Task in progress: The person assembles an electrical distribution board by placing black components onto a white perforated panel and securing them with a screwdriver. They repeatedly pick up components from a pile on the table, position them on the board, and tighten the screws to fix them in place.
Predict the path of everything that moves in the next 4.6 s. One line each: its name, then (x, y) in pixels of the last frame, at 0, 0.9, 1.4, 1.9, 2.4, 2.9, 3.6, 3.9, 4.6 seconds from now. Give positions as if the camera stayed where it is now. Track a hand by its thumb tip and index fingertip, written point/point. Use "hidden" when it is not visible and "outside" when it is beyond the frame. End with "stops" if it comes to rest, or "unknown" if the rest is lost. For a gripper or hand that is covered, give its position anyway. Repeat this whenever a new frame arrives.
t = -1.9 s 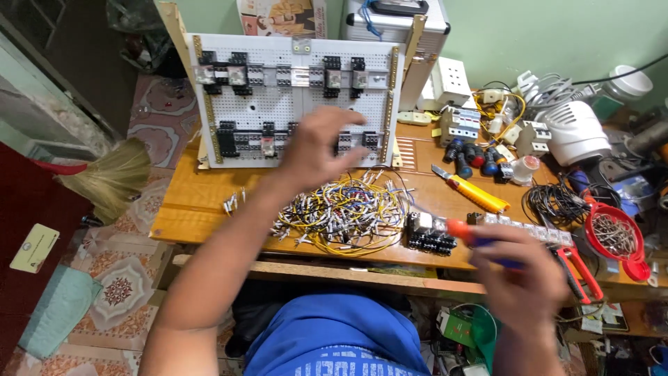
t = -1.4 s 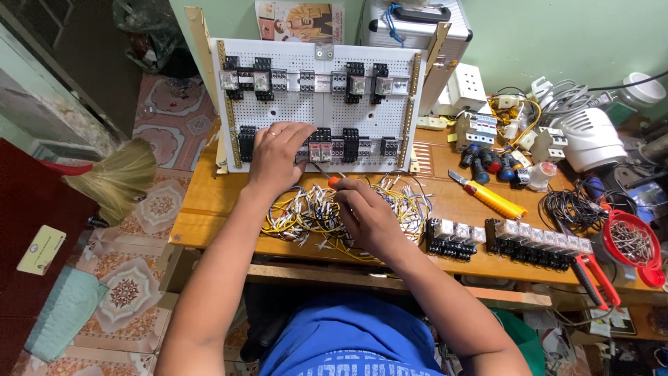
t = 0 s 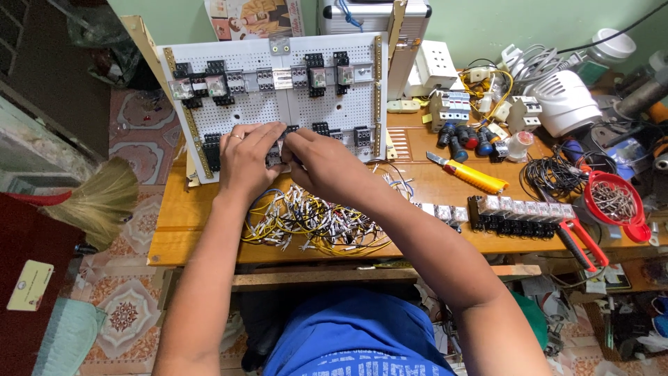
orange and blue screwdriver: hidden (616, 250) outside (665, 287) (628, 266) (494, 239) (292, 198) (277, 187) hidden
clear relay on black socket: hidden (351, 161) hidden hidden hidden (479, 213) stops
left hand: (282, 168)/(281, 128) (369, 188)/(352, 129) (466, 227)/(473, 194) (449, 230)/(459, 196) (455, 212)/(480, 197) (476, 233)/(496, 172) (257, 171)/(260, 137) stops
right hand: (293, 161)/(290, 158) (645, 272)/(665, 271) outside outside (657, 293)/(662, 284) unknown

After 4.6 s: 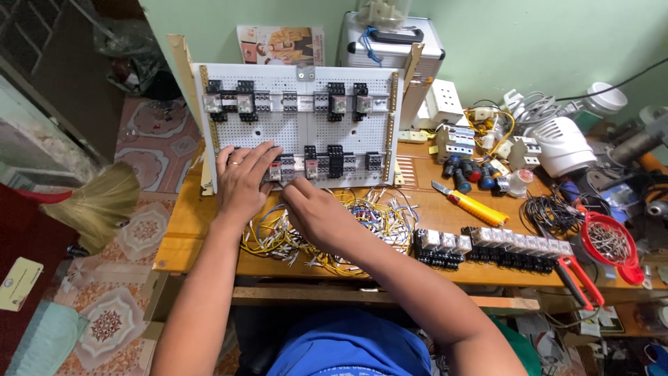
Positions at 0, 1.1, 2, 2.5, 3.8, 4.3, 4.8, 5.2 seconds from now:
orange and blue screwdriver: hidden (434, 238) (666, 337) (646, 327) (616, 307) (606, 296) (598, 292) (606, 289)
clear relay on black socket: (276, 169) (268, 169) (477, 236) (465, 241) stops
left hand: (271, 185)/(280, 148) (287, 184)/(266, 148) (474, 266)/(486, 220) (461, 268)/(471, 228) (460, 271)/(462, 228) (458, 271)/(459, 233) (462, 267)/(464, 229) (475, 262)/(464, 233)
right hand: (286, 204)/(287, 203) (452, 248)/(455, 246) outside outside (656, 327)/(666, 329) (642, 312)/(652, 313) (634, 305)/(640, 305) (651, 305)/(662, 302)

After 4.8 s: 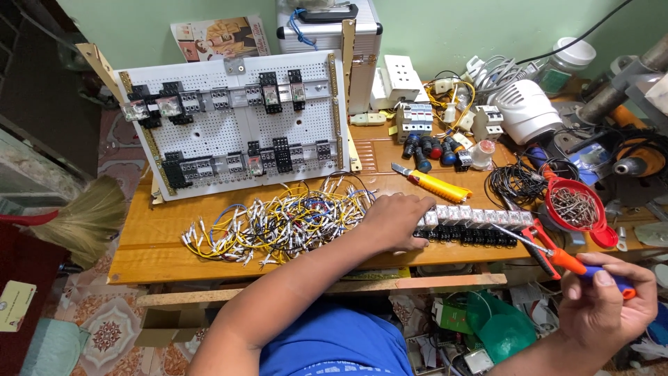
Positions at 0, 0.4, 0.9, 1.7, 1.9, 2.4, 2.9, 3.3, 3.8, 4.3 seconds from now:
orange and blue screwdriver: (565, 260) (573, 256) (561, 248) (534, 246) (535, 247) (537, 246) (538, 245) (568, 253) (503, 270) (271, 210)
clear relay on black socket: (430, 223) (432, 221) (446, 224) (435, 230) (435, 228) (436, 228) stops
long row of relays on black sockets: (485, 225) (485, 225) (485, 225) (494, 227) (494, 226) (494, 228) (494, 228) (501, 226) stops
group of three relays on black sockets: hidden (409, 223) (427, 225) (405, 233) (404, 233) (406, 232) (412, 227) stops
left hand: (429, 248)/(430, 208) (441, 241)/(430, 212) (444, 239)/(430, 213) (383, 253)/(396, 215) (384, 258)/(396, 218) (392, 256)/(402, 215) (409, 247)/(405, 210) (409, 252)/(403, 204) (245, 170)/(253, 149) (263, 185)/(265, 148)
right hand: (600, 271)/(607, 270) (616, 269)/(630, 264) (549, 240)/(554, 236) (512, 240)/(536, 227) (513, 240)/(536, 227) (515, 240)/(537, 227) (514, 240)/(536, 225) (549, 243)/(561, 232) (487, 277)/(504, 242) (272, 231)/(269, 220)

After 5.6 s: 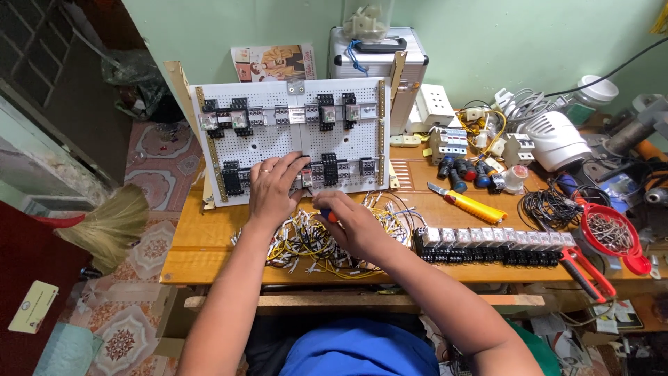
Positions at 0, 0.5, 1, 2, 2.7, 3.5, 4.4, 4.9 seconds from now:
orange and blue screwdriver: (327, 213) (328, 206) (326, 173) (514, 290) (506, 283) (503, 243) (378, 151) (381, 140)
clear relay on black socket: (307, 175) (307, 176) (305, 174) (346, 165) (391, 165) (433, 165) stops
left hand: (304, 190)/(309, 159) (304, 191)/(309, 160) (303, 194)/(306, 157) (363, 190)/(336, 145) (419, 185)/(427, 150) (367, 129)/(371, 73) (340, 110)/(361, 92) (339, 110)/(361, 92)
right hand: (316, 219)/(314, 209) (317, 212)/(318, 204) (316, 183)/(314, 178) (532, 276)/(532, 267) (520, 274)/(518, 269) (527, 238)/(527, 232) (372, 157)/(369, 156) (373, 145)/(372, 144)

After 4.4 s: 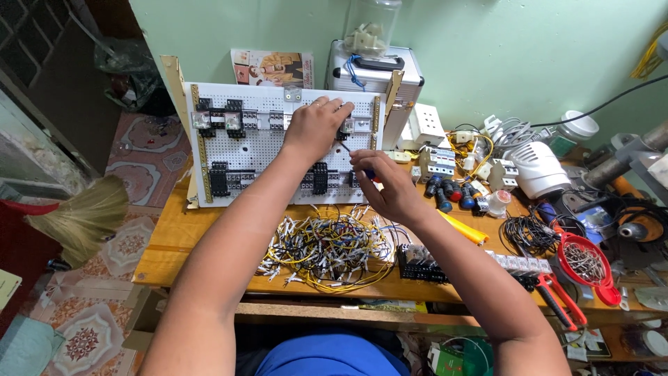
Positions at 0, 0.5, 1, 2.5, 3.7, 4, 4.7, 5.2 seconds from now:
orange and blue screwdriver: (363, 167) (367, 156) (372, 126) (543, 197) (309, 183) (254, 166) (205, 156) (186, 121)
clear relay on black socket: (344, 125) (346, 125) (346, 125) hidden (412, 183) stops
left hand: (330, 122)/(352, 106) (329, 122)/(352, 106) (331, 136)/(352, 107) (398, 204)/(406, 171) (231, 146)/(236, 97) (205, 137)/(224, 102) (185, 128)/(221, 102) (192, 125)/(208, 115)
right hand: (356, 172)/(354, 171) (358, 161)/(357, 160) (364, 128)/(360, 123) (578, 205)/(590, 203) (320, 197)/(316, 201) (246, 172)/(240, 172) (209, 177)/(203, 178) (184, 124)/(179, 119)

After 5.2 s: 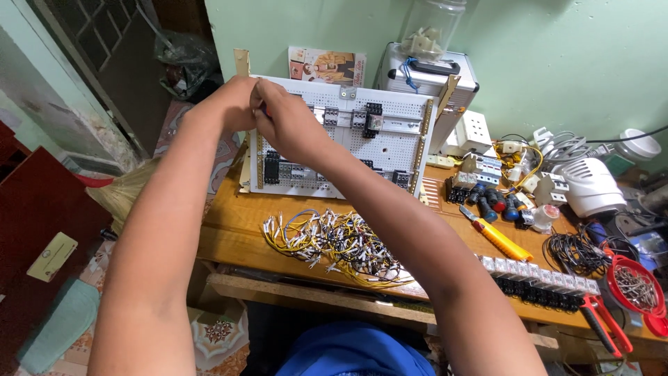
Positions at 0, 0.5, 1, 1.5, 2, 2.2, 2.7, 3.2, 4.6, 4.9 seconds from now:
orange and blue screwdriver: (262, 107) (333, 162) (565, 183) (589, 194) (572, 193) (565, 193) (490, 191) (402, 158) (404, 108) (465, 164)
clear relay on black socket: hidden (257, 101) (375, 101) hidden hidden hidden hidden (461, 183) hidden hidden
left hand: (260, 111)/(273, 104) (256, 113)/(274, 95) (377, 113)/(388, 84) (437, 180)/(450, 175) (456, 189)/(454, 175) (458, 190)/(460, 170) (371, 114)/(392, 89) (361, 142)/(380, 108) (373, 139)/(378, 107) (374, 137)/(382, 103)
right hand: (260, 109)/(256, 104) (327, 165)/(321, 160) (599, 197)/(609, 196) (628, 209)/(639, 211) (614, 203)/(620, 209) (604, 202)/(612, 207) (488, 189)/(495, 188) (397, 160)/(393, 156) (395, 108)/(391, 103) (460, 161)/(458, 160)

